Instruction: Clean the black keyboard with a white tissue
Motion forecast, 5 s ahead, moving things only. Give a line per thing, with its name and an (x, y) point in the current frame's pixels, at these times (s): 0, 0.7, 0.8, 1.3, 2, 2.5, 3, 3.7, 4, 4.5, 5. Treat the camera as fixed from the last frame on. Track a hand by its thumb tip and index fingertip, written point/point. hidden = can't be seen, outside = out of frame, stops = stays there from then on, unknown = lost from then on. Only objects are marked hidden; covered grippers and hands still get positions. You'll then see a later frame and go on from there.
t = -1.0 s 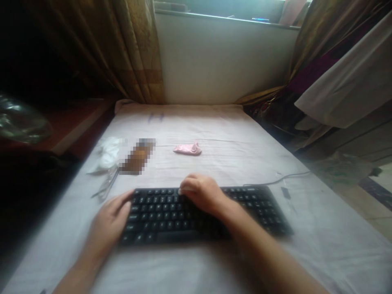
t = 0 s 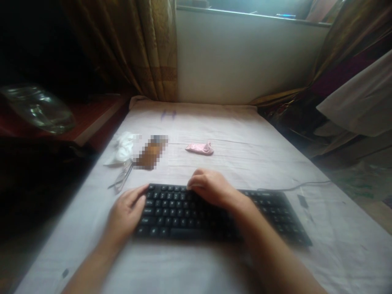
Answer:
white tissue: (189, 188) (193, 192) (207, 190) (199, 193) (239, 195) (224, 190) (236, 192) (242, 192) (235, 193) (224, 208) (218, 210)
left hand: (144, 196)/(147, 186) (144, 197)/(148, 186) (144, 196)/(148, 186) (144, 195)/(147, 186) (144, 195)/(145, 186) (144, 195)/(145, 186) (143, 196)/(145, 186) (143, 196)/(145, 186) (144, 195)/(145, 185) (212, 217)/(214, 205) (216, 212)/(212, 208)
right hand: (193, 186)/(189, 190) (199, 192)/(197, 197) (208, 189)/(204, 193) (204, 195)/(201, 198) (244, 196)/(238, 199) (229, 190)/(224, 192) (241, 193)/(236, 195) (247, 193)/(243, 194) (239, 192)/(236, 193) (229, 208)/(229, 209) (224, 217)/(220, 210)

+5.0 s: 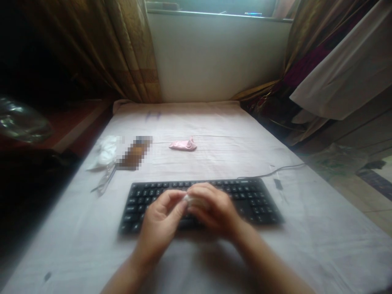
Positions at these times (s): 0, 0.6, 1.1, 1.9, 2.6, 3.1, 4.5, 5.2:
white tissue: (189, 199) (195, 201) (188, 204) (194, 205) (180, 183) (186, 183) (201, 179) (206, 178)
left hand: (187, 201)/(187, 199) (185, 212)/(190, 208) (183, 208)/(185, 206) (176, 213)/(183, 210) (123, 190)/(128, 184) (127, 190)/(133, 187) stops
right hand: (193, 204)/(188, 198) (190, 202)/(191, 212) (189, 204)/(188, 206) (186, 205)/(189, 206) (181, 181)/(182, 184) (187, 183)/(187, 185) (201, 182)/(199, 186) (208, 181)/(205, 185)

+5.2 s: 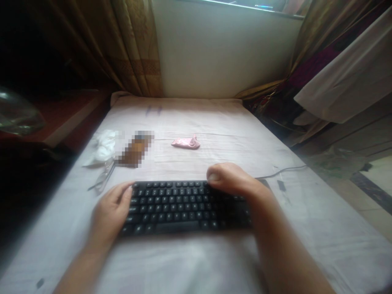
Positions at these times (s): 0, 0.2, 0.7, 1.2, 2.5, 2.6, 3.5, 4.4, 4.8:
white tissue: (212, 177) (211, 177) (205, 181) (223, 176) (231, 181) (235, 180) (250, 180) (268, 178) (262, 179)
right hand: (214, 180)/(210, 185) (213, 180)/(210, 185) (206, 184)/(202, 187) (222, 177)/(221, 178) (230, 181)/(228, 182) (231, 181)/(229, 183) (246, 179)/(243, 180) (261, 178)/(258, 178) (254, 178)/(251, 178)

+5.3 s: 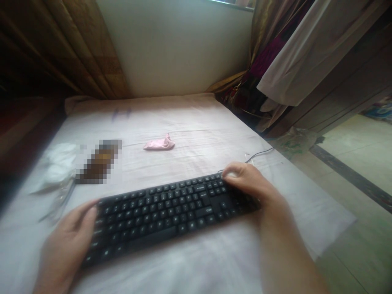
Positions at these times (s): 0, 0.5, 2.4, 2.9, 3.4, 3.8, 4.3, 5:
white tissue: (230, 175) (246, 168) (242, 177) (235, 179) (228, 180) (231, 182) (228, 181) (221, 185)
right hand: (228, 177)/(223, 178) (242, 172)/(238, 171) (236, 177)/(234, 179) (231, 180)/(228, 181) (224, 181)/(221, 183) (228, 182)/(223, 184) (225, 180)/(221, 182) (219, 186)/(216, 189)

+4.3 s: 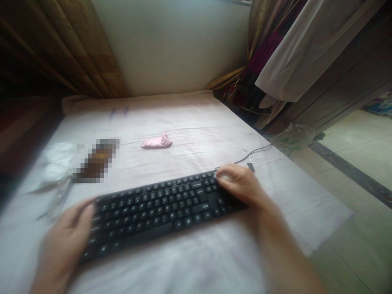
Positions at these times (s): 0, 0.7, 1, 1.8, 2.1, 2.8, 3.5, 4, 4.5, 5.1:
white tissue: (224, 177) (217, 182) (209, 182) (206, 183) (198, 186) (191, 188) (179, 195) (157, 197) (152, 203) (141, 207)
left hand: (89, 208)/(91, 202) (89, 208)/(93, 202) (89, 208)/(94, 202) (90, 208)/(94, 203) (95, 210)/(101, 204) (91, 209)/(101, 201) (91, 211)/(102, 202) (95, 211)/(105, 204) stops
right hand: (221, 177)/(217, 179) (216, 183)/(212, 186) (210, 180)/(207, 185) (203, 184)/(200, 187) (197, 188)/(194, 190) (189, 190)/(186, 191) (177, 196)/(176, 197) (158, 197)/(156, 200) (150, 202)/(147, 206) (138, 206)/(137, 210)

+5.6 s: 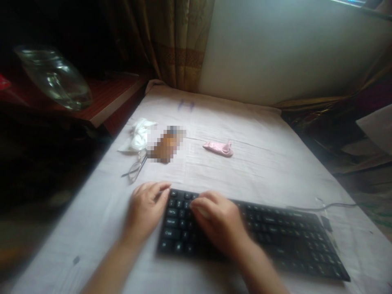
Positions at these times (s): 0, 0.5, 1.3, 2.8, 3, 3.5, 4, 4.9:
white tissue: (198, 210) (170, 200) (209, 209) (224, 225) (223, 225) (217, 240) (203, 234) (209, 238)
left hand: (167, 189)/(169, 187) (165, 189)/(168, 187) (173, 202)/(176, 202) (166, 193)/(166, 188) (181, 205)/(177, 213) (208, 236)/(219, 224) (193, 224)/(195, 229) (199, 234)/(204, 234)
right hand: (198, 206)/(194, 209) (172, 200)/(172, 206) (216, 211)/(212, 212) (224, 216)/(222, 216) (223, 216)/(221, 212) (221, 223)/(216, 226) (204, 244)/(203, 226) (230, 223)/(222, 230)

